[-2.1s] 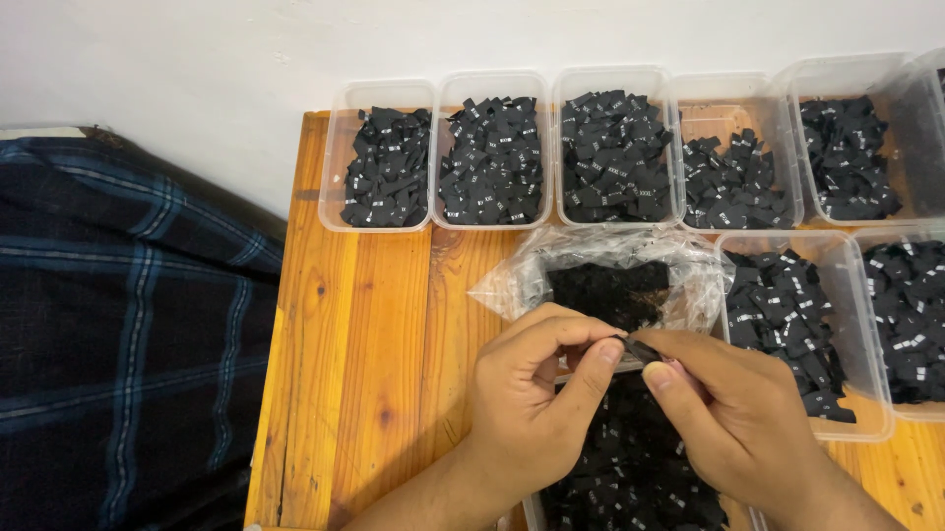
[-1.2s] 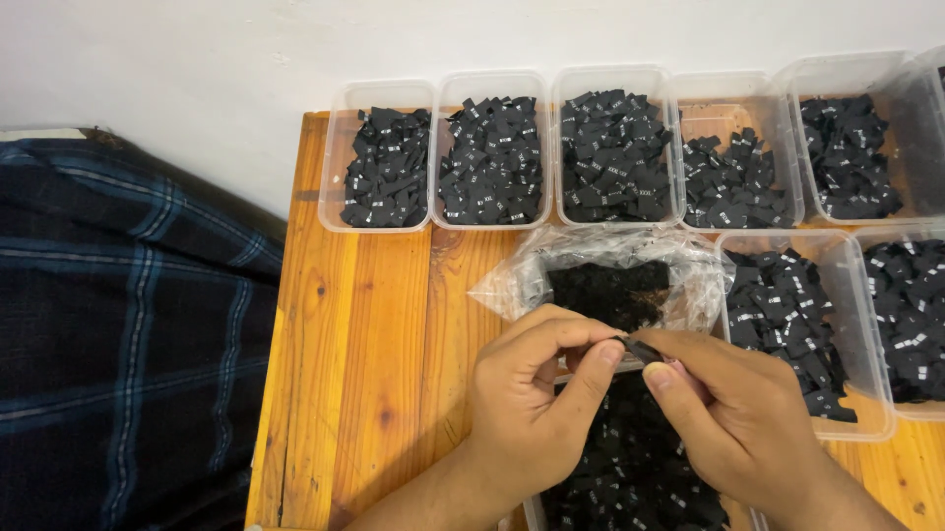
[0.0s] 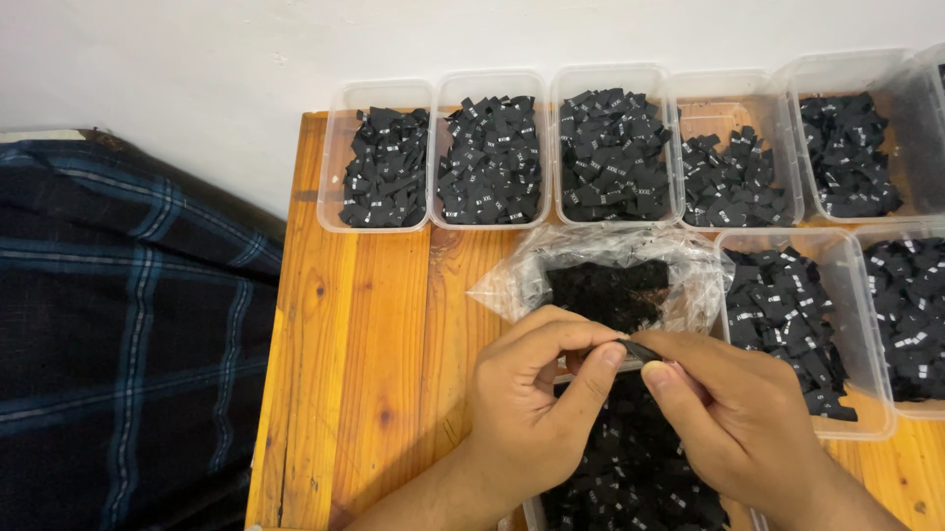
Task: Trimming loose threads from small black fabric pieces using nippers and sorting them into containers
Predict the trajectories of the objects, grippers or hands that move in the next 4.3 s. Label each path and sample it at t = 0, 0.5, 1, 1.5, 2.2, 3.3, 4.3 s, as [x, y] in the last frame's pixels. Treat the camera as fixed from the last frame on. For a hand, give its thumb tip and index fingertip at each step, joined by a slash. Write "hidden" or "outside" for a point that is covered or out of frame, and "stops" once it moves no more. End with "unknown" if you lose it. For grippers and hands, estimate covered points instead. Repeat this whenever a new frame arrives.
pink-handled thread nippers: [661, 361] [662, 361] [662, 361] [662, 361] [662, 363] [730, 343] [753, 376]
small black fabric label: [622, 344] [622, 343] [624, 345] [622, 346] [622, 348] [614, 322] hidden
left hand: [615, 344]/[623, 343] [615, 346]/[623, 345] [616, 346]/[627, 345] [617, 349]/[625, 345] [619, 351]/[627, 347] [607, 339]/[614, 303] [640, 364]/[641, 342]
right hand: [657, 368]/[629, 348] [654, 370]/[629, 347] [657, 369]/[632, 350] [656, 369]/[631, 344] [653, 369]/[632, 344] [687, 343]/[678, 310] [688, 366]/[688, 345]

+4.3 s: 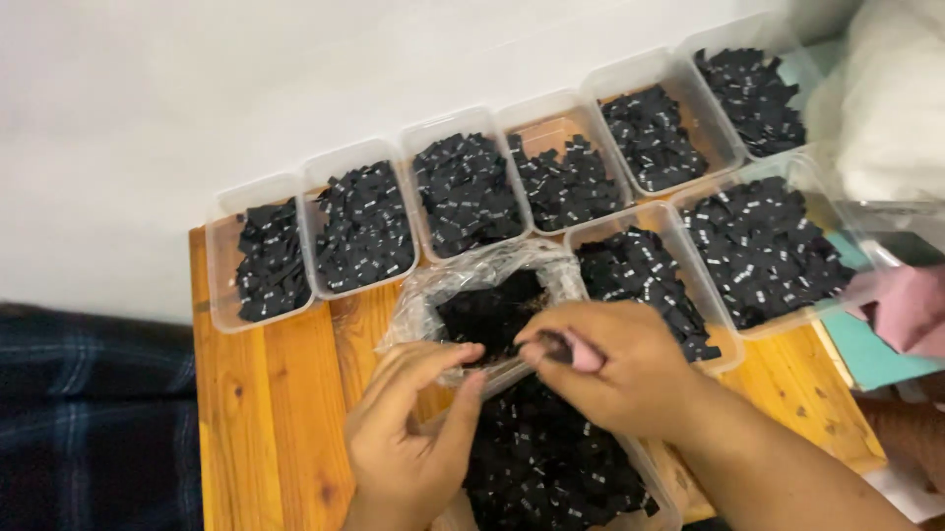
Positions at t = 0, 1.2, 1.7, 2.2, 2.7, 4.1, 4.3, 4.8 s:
pink-handled thread nippers: [576, 350] [585, 348] [531, 422] [548, 399] [556, 419] [565, 385] [565, 395] [565, 454]
left hand: [479, 370]/[471, 352] [339, 336]/[366, 339] [335, 329]/[363, 331] [338, 340]/[368, 340] [347, 329]/[383, 333] [375, 356]/[398, 353] [410, 370]/[420, 356] [496, 439]/[500, 402]
right hand: [526, 358]/[522, 341] [575, 351]/[551, 360] [538, 427]/[512, 402] [550, 393]/[511, 379] [553, 404]/[512, 387] [568, 379]/[554, 377] [551, 385]/[539, 376] [547, 451]/[525, 427]

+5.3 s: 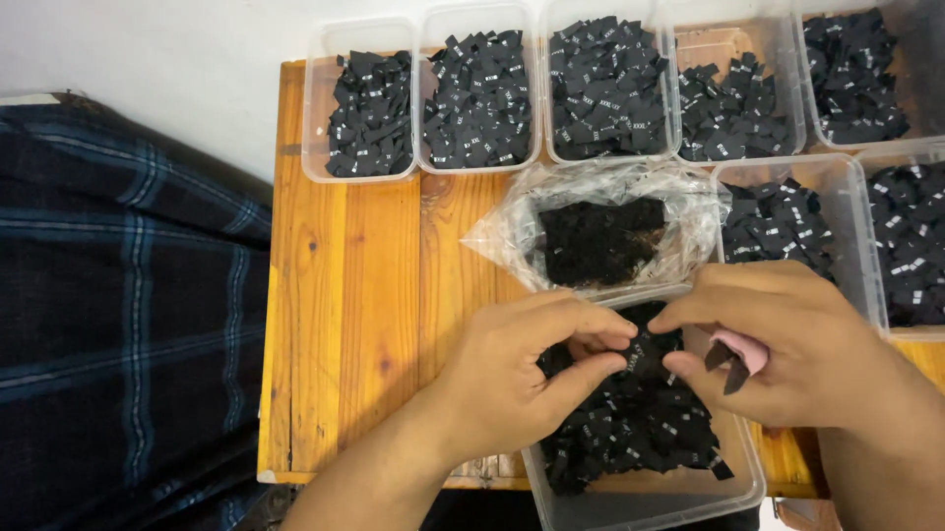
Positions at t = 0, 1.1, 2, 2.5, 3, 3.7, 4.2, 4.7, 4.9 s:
pink-handled thread nippers: [740, 354] [719, 411] [740, 353] [746, 339] [747, 318] [755, 310] [744, 308] [722, 317] [720, 317]
small black fabric label: [635, 353] [639, 347] [643, 340] [646, 342] [649, 327] [658, 308] [646, 323] [641, 344] [646, 344]
left hand: [623, 359]/[632, 337] [619, 350]/[627, 324] [634, 347]/[638, 338] [641, 352]/[643, 335] [638, 344]/[641, 332] [623, 333]/[635, 306] [629, 339]/[632, 342] [635, 348]/[649, 327] [647, 354]/[659, 347]
right hand: [662, 358]/[652, 328] [670, 364]/[658, 343] [646, 346]/[651, 334] [655, 337]/[657, 335] [682, 311]/[666, 314] [679, 304]/[678, 317] [674, 301]/[672, 312] [659, 320]/[654, 333] [658, 320]/[649, 334]

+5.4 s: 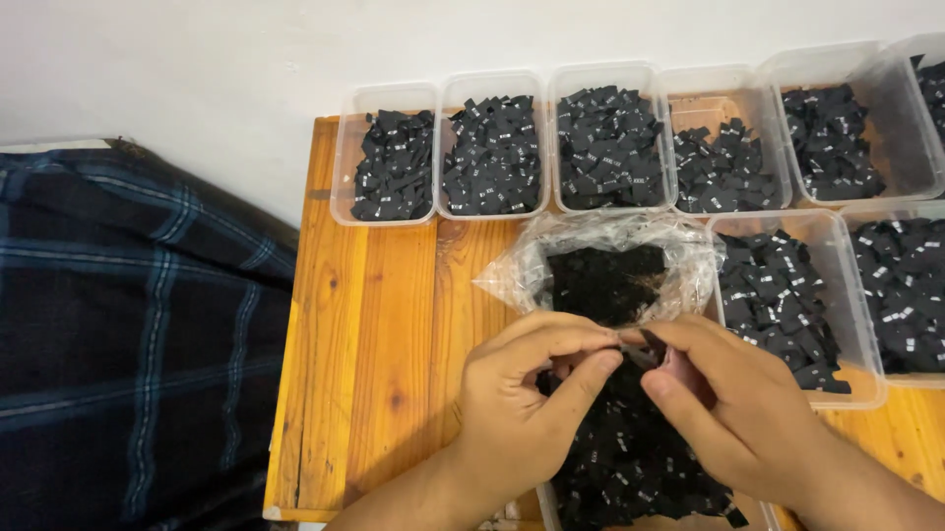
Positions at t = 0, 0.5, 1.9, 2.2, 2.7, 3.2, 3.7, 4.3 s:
pink-handled thread nippers: [659, 354] [660, 366] [668, 359] [670, 368] [669, 358] [667, 367] stops
left hand: [615, 352]/[621, 345] [605, 350]/[611, 338] [594, 347]/[612, 339] [593, 346]/[614, 327] [605, 355]/[614, 337] [609, 356]/[617, 349] stops
right hand: [658, 377]/[639, 333] [644, 383]/[629, 344] [655, 377]/[645, 328] [643, 389]/[636, 336] [639, 376]/[650, 328] [638, 381]/[645, 335] stops

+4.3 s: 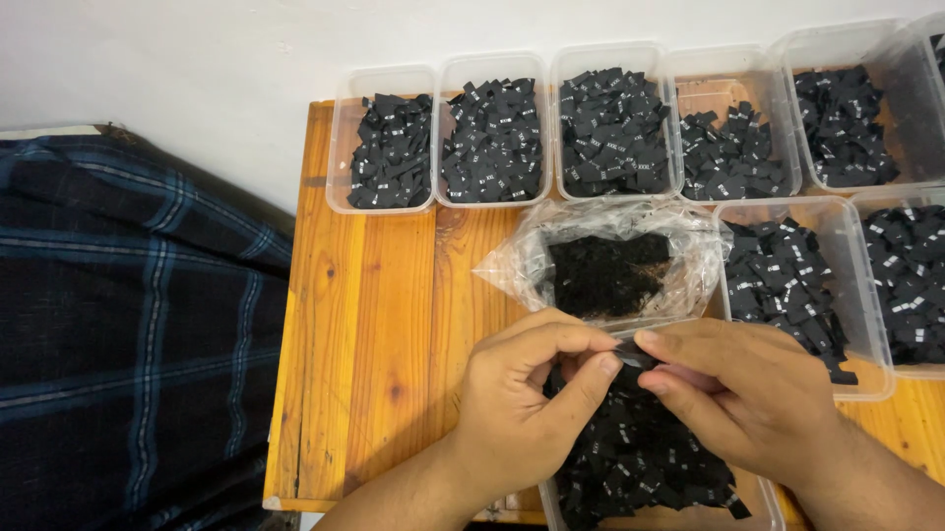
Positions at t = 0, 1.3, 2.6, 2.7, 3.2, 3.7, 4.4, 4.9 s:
pink-handled thread nippers: [672, 367] [681, 347] [744, 311] [738, 299] [760, 271] [768, 298] [774, 313] [727, 367]
small black fabric label: [617, 351] [606, 337] [584, 307] [575, 281] [587, 174] hidden hidden hidden
left hand: [611, 354]/[619, 349] [604, 350]/[611, 327] [580, 328]/[567, 292] [575, 308]/[559, 270] [597, 179]/[605, 150] [620, 341]/[637, 333] [612, 385]/[613, 388] [638, 412]/[622, 406]
right hand: [641, 380]/[647, 339] [658, 359]/[663, 314] [707, 313]/[709, 268] [706, 309]/[699, 272] [730, 280]/[713, 255] [728, 280]/[702, 276] [733, 285]/[702, 280] [668, 375]/[654, 356]

